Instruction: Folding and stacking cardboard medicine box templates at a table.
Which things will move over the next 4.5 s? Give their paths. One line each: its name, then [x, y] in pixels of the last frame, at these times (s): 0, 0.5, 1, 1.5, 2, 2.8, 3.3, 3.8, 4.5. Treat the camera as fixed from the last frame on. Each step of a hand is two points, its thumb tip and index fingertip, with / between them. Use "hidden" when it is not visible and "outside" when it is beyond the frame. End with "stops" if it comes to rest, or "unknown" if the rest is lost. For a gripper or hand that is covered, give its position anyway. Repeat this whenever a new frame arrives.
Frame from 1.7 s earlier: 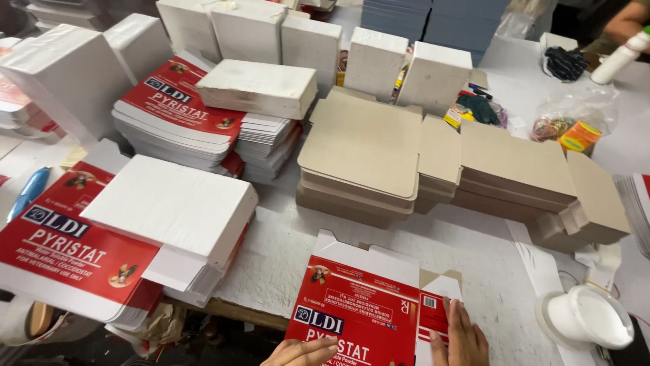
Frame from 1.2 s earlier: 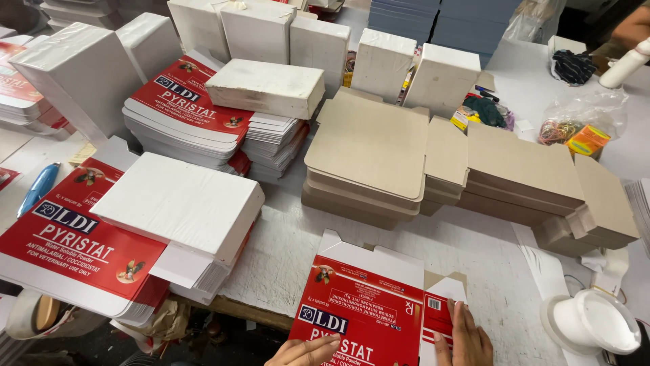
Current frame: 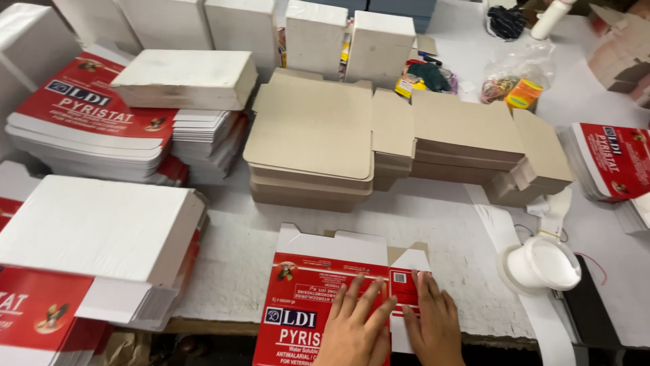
red and white medicine box template with brown back: [384, 124] [384, 124] [384, 124] [388, 132] [389, 155] [356, 306] [347, 309] [338, 304] [343, 305]
left hand: [382, 329]/[391, 298] [390, 324]/[395, 297] [401, 330]/[395, 295] [386, 302]/[376, 276] [324, 275]/[324, 248] [326, 310]/[321, 269] [303, 304]/[299, 268] outside/[314, 326] outside/[318, 327]
right hand: [405, 308]/[423, 274] [409, 309]/[425, 276] [409, 225]/[432, 181] [409, 155]/[399, 128] [444, 176]/[445, 148] [448, 311]/[465, 268] [526, 277]/[555, 258] [532, 276]/[556, 260] [405, 294]/[396, 276]

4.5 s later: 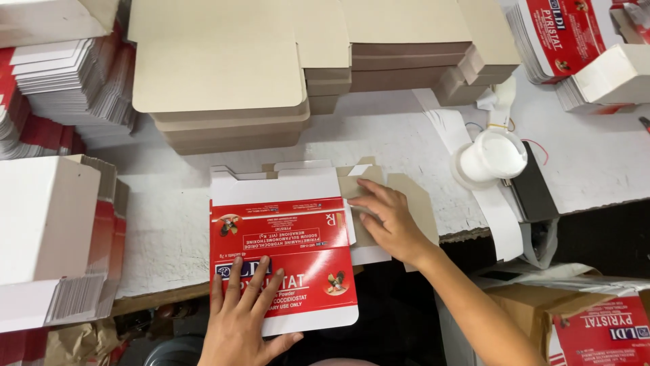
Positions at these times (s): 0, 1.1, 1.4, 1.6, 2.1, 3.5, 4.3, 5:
red and white medicine box template with brown back: [315, 33] [315, 33] [315, 33] [315, 33] [315, 33] [312, 38] [259, 249] [276, 234]
left hand: [301, 336]/[276, 272] [269, 272]/[247, 233] [270, 270]/[248, 232] [269, 268]/[248, 231] [270, 270]/[248, 232] [358, 247]/[350, 210] [355, 251]/[347, 240] unknown
right hand: [362, 219]/[351, 203] [437, 215]/[440, 185] [382, 224]/[387, 183] [359, 227]/[364, 190] [358, 222]/[361, 186] [349, 59]/[325, 25] [331, 275]/[313, 246] [347, 228]/[363, 186]

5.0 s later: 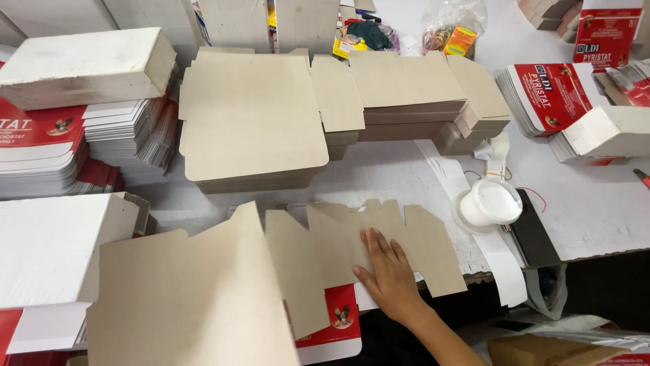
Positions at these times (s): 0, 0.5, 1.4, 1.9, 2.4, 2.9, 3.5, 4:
red and white medicine box template with brown back: [289, 274] [319, 256] [312, 282] [312, 283] [311, 284] [312, 282] [307, 288] [309, 279]
right hand: [357, 270]/[372, 230] [363, 272]/[368, 237] [355, 267]/[361, 227] [354, 266]/[357, 230] [353, 267]/[359, 227] [400, 250]/[410, 208] [509, 237]/[529, 202] [490, 219]/[511, 194]

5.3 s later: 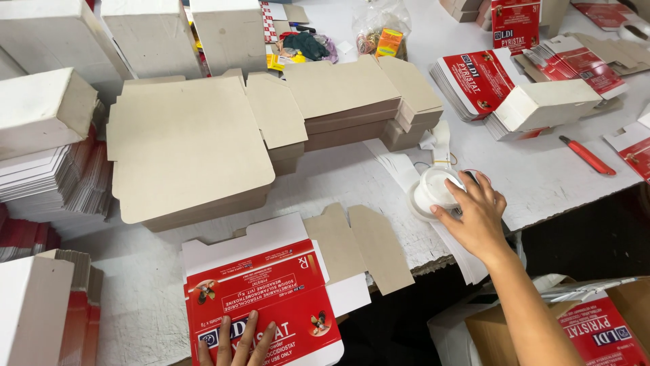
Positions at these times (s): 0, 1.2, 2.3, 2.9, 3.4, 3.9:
right hand: [434, 212]/[448, 186] [439, 211]/[454, 181] [439, 206]/[475, 165] [462, 125]/[488, 76] [468, 99]/[500, 46] [448, 137]/[469, 78]

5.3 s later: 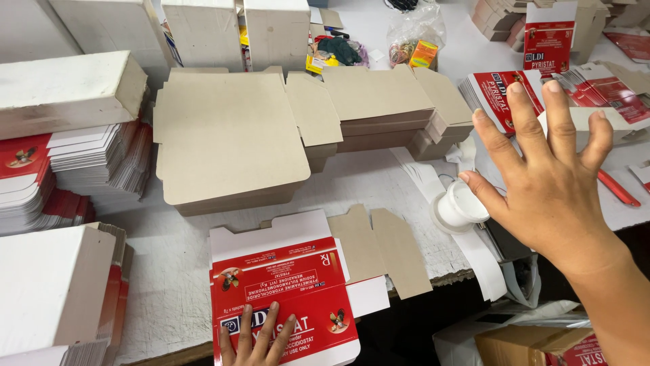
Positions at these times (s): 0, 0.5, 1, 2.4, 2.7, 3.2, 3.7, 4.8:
left hand: [285, 342]/[287, 318] [287, 341]/[288, 315] [287, 342]/[289, 313] [289, 351]/[289, 315] outside/[293, 319] outside/[289, 320] [283, 346]/[286, 319] [285, 348]/[292, 314]
right hand: [466, 175]/[481, 119] [472, 183]/[487, 128] [449, 224]/[457, 168] [450, 248]/[468, 198] [506, 236]/[534, 193] [459, 224]/[481, 195] [461, 223]/[476, 202] [462, 219]/[474, 204]

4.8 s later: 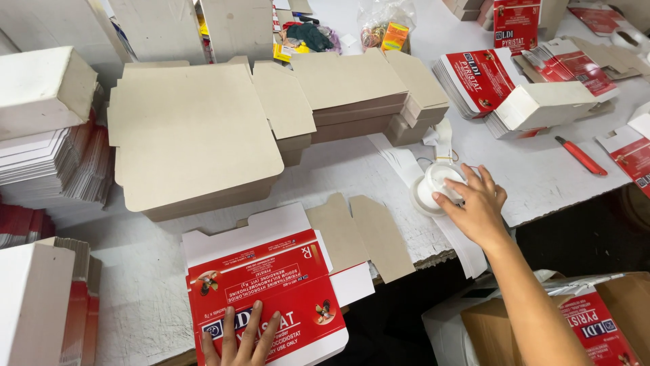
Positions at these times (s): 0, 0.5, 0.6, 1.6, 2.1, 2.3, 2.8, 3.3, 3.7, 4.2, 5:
left hand: [271, 343]/[275, 310] [292, 358]/[275, 316] outside/[274, 317] outside/[272, 317] outside/[272, 314] outside/[273, 314] outside/[273, 316] outside/[273, 312] outside/[272, 313] outside/[269, 312] [292, 295]/[272, 260]
right hand: [435, 201]/[446, 186] [453, 199]/[447, 186] [460, 200]/[451, 186] [334, 246]/[323, 239] [347, 269]/[329, 261] [362, 270]/[345, 256] [373, 235]/[382, 205] [348, 253]/[343, 219] [343, 257]/[342, 226] stops

